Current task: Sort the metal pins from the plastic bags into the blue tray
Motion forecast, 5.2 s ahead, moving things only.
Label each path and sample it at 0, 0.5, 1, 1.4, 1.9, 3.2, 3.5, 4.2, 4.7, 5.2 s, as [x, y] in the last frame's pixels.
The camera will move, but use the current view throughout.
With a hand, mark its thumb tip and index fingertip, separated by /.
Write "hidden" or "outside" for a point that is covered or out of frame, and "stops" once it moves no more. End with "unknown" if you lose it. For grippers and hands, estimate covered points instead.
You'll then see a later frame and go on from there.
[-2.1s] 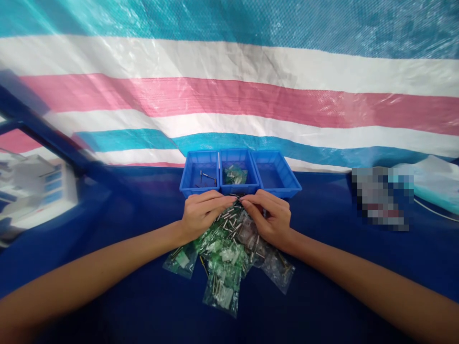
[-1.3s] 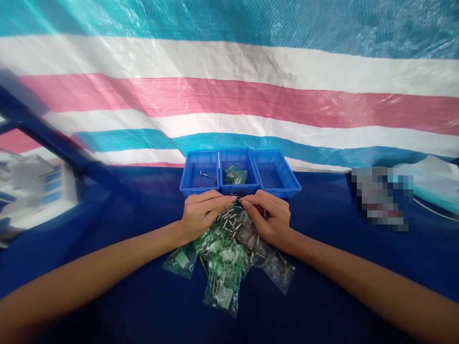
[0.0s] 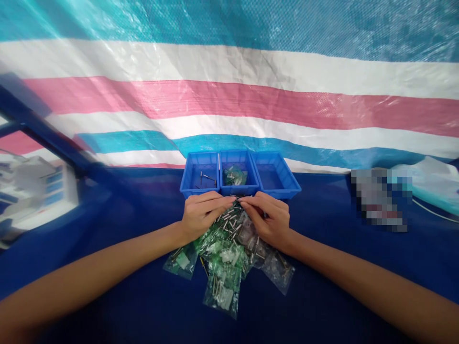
right hand: [244, 204]/[238, 204] [245, 204]/[238, 204] [244, 204]/[238, 204] [245, 204]/[238, 201] [243, 206]/[236, 203] [245, 206]/[237, 203] [245, 206]/[237, 203] [246, 206]/[238, 201] [243, 205]/[235, 195] [239, 207]/[240, 206]

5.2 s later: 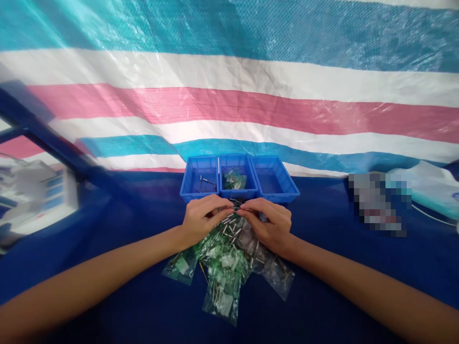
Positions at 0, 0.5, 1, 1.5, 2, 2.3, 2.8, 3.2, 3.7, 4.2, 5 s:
small silver metal pin: [237, 208] [237, 204] [234, 203] [235, 202] [236, 202] [235, 201] [232, 204] [233, 204] [209, 166] [207, 174] [204, 187]
left hand: [232, 210]/[232, 207] [229, 208]/[228, 210] [227, 206]/[227, 208] [227, 206]/[228, 205] [227, 205]/[230, 204] [226, 204]/[230, 204] [223, 202]/[230, 204] [229, 204]/[229, 203] [204, 164]/[206, 165] [220, 198]/[220, 197] [218, 210]/[210, 213]

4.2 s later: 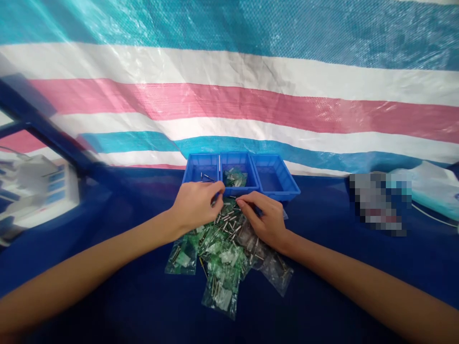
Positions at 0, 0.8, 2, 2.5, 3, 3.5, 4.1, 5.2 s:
small silver metal pin: [208, 171] [205, 184] stops
small silver metal pin: hidden [223, 210] [235, 198] [237, 200] [236, 200] [232, 201] [237, 202] [237, 204]
left hand: [221, 196]/[221, 194] [219, 207]/[211, 210] [231, 202]/[231, 200] [231, 204]/[231, 204] [232, 205]/[231, 205] [232, 206]/[233, 202] [234, 207]/[233, 204] [233, 208]/[234, 207]

